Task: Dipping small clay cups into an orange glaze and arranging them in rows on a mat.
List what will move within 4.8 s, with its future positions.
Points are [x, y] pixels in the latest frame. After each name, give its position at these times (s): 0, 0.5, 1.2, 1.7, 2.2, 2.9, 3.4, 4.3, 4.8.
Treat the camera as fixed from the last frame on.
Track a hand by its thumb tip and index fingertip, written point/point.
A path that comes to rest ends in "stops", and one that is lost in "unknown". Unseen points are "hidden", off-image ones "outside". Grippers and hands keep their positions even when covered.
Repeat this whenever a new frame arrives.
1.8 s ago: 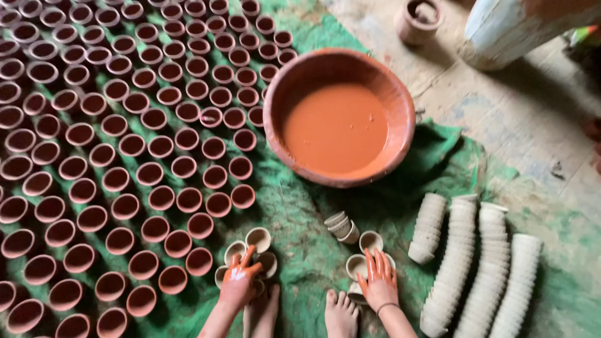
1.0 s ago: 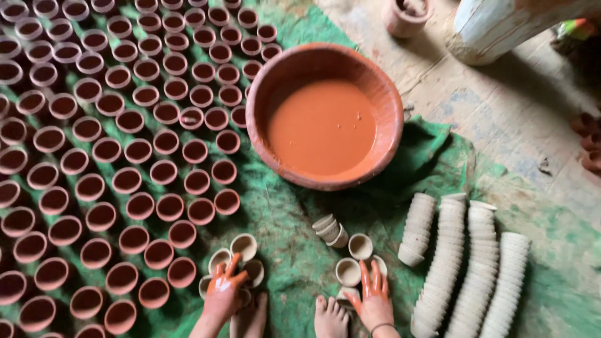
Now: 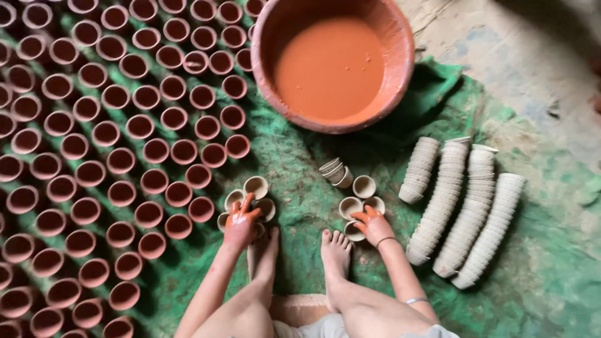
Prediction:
right hand: [357, 224]/[353, 213] [357, 229]/[348, 216] [359, 226]/[350, 220] [349, 223]/[345, 213] [350, 225]/[345, 215] [350, 227]/[345, 216] [351, 230]/[346, 220] [357, 239]/[348, 226] [367, 237]/[360, 227]

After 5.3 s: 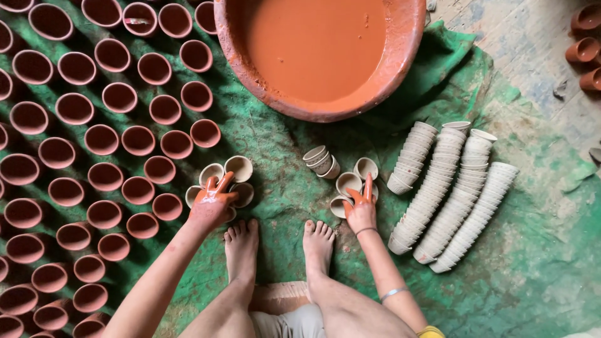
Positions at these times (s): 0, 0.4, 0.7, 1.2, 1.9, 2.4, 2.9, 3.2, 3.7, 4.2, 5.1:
bunch of small clay cups: [221, 189] [222, 189] [220, 188] [221, 190] [221, 189] [220, 189] [232, 182] [285, 81] [282, 40] [297, 40] [296, 42]
left hand: [226, 213]/[233, 200] [226, 212]/[234, 200] [225, 212]/[232, 200] [225, 212]/[234, 200] [225, 213]/[232, 201] [226, 213]/[233, 199] [231, 203]/[244, 192] [284, 103]/[296, 100] [287, 58]/[300, 55] [303, 69]/[318, 59] [290, 44]/[289, 37]
right hand: [346, 202]/[348, 190] [355, 200]/[352, 190] [360, 204]/[355, 193] [352, 203]/[350, 193] [350, 202]/[347, 192] [353, 200]/[349, 190] [349, 201]/[348, 191] [348, 207]/[347, 197] stops

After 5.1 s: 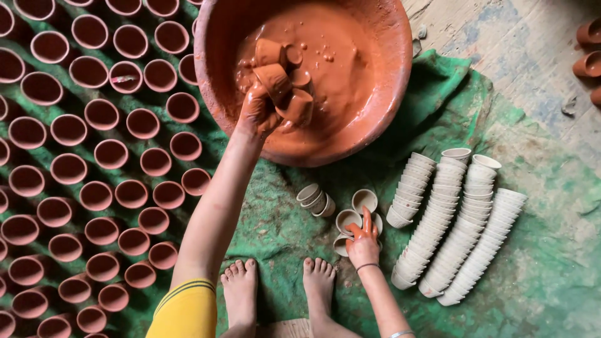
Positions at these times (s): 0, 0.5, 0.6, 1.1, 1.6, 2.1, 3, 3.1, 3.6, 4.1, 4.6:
bunch of small clay cups: [283, 81] [283, 81] [281, 84] [271, 101] [271, 117] [272, 129] [275, 136] [274, 131] [273, 136] stops
large terracotta basin: [302, 64] [302, 64] [302, 64] [309, 63] [309, 69] [308, 80] [313, 94] [309, 89] stops
short stack of pale clay cups: [316, 200] [316, 200] [316, 200] [316, 200] [316, 200] hidden hidden hidden hidden [287, 205] [284, 196]
left hand: [276, 84]/[275, 76] [274, 81]/[274, 70] [274, 85]/[271, 78] [264, 100]/[262, 86] [266, 114]/[273, 112] [270, 123]/[275, 114] [274, 129]/[280, 123] [269, 125]/[274, 114] [270, 129]/[272, 122] stops
right hand: [352, 240]/[346, 229] [350, 243]/[349, 230] [347, 247]/[352, 225] [345, 147]/[330, 142] [344, 152]/[329, 146] [340, 166]/[325, 160] [336, 193]/[330, 190] [323, 200]/[337, 192] [311, 189]/[316, 176] [280, 226]/[298, 197] [320, 190]/[313, 186]

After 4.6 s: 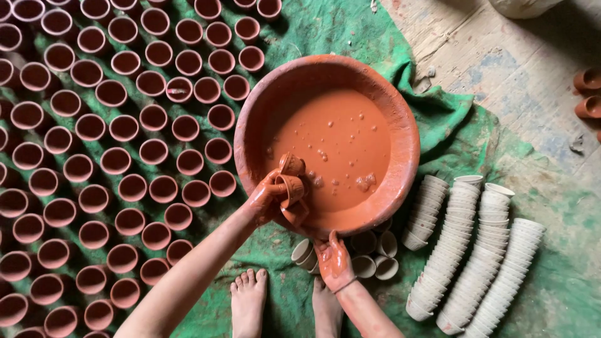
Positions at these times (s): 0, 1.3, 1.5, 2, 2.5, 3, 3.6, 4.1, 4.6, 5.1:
bunch of small clay cups: [291, 189] [302, 188] [300, 182] [284, 175] [288, 184] [285, 184] [284, 183] [288, 185] [288, 185] [283, 181]
bunch of small clay cups: [375, 252] [375, 252] [375, 252] [375, 252] [373, 257] [381, 261] [379, 260] [380, 259] [380, 256] [399, 276]
left hand: [289, 183]/[293, 173] [300, 181]/[310, 176] [295, 179]/[309, 170] [281, 175]/[294, 156] [284, 182]/[294, 168] [284, 183]/[294, 166] [279, 182]/[287, 168] [279, 182]/[286, 169] [279, 182]/[286, 167] [276, 179]/[283, 163]
right hand: [335, 233]/[327, 228] [329, 252]/[323, 246] [330, 246]/[322, 244] [360, 268]/[374, 250] [370, 259]/[373, 248] [374, 266]/[374, 260] [369, 264]/[372, 256] [372, 264]/[377, 253] [375, 266]/[378, 256] [398, 291]/[394, 280]

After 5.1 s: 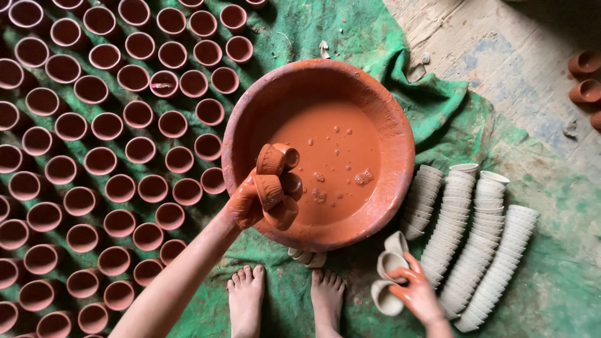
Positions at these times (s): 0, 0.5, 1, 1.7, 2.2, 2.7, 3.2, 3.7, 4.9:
bunch of small clay cups: [277, 185] [263, 185] [253, 183] [258, 182] [256, 182] [260, 166] [247, 172] [256, 165] [244, 167]
bunch of small clay cups: [395, 273] [346, 168] [319, 162] [311, 171] [320, 173] [351, 169] [320, 176] [342, 178] [351, 178]
left hand: [270, 184]/[277, 165] [256, 185]/[263, 167] [249, 186]/[262, 160] [251, 191]/[258, 175] [251, 181]/[261, 163] [250, 170]/[258, 158] [260, 176]/[271, 154] [252, 163]/[256, 163] [263, 175]/[275, 149]
right hand: [394, 288]/[391, 277] [348, 186]/[343, 177] [316, 179]/[310, 170] [312, 183]/[308, 171] [339, 165]/[323, 159] [352, 169]/[341, 160] [344, 179]/[342, 164] [336, 191]/[338, 174] [337, 197]/[338, 183]

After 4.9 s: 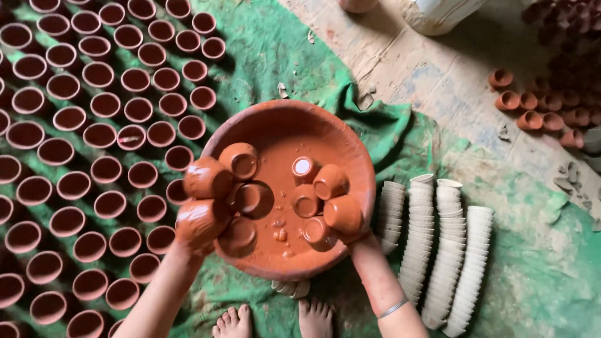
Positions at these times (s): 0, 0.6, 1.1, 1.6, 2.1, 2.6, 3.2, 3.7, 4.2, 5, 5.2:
bunch of small clay cups: [221, 199] [233, 209] [231, 214] [227, 200] [244, 204] [233, 208] [258, 220] outside outside outside outside
bunch of small clay cups: [324, 201] [319, 205] [316, 209] [324, 199] [339, 200] [334, 197] [340, 201] [229, 208] [154, 295] outside outside
left hand: [239, 203]/[247, 179] [228, 210]/[243, 185] [225, 215]/[238, 191] [220, 205]/[227, 191] [237, 202]/[250, 190] [223, 212]/[234, 207] [258, 218]/[259, 200] outside outside outside outside
right hand: [314, 221]/[313, 207] [311, 208]/[310, 192] [316, 224]/[314, 210] [331, 230]/[329, 217] [330, 237]/[326, 224] [338, 238]/[334, 225] [336, 210]/[330, 199] [251, 213]/[234, 205] [180, 301]/[172, 301] outside outside

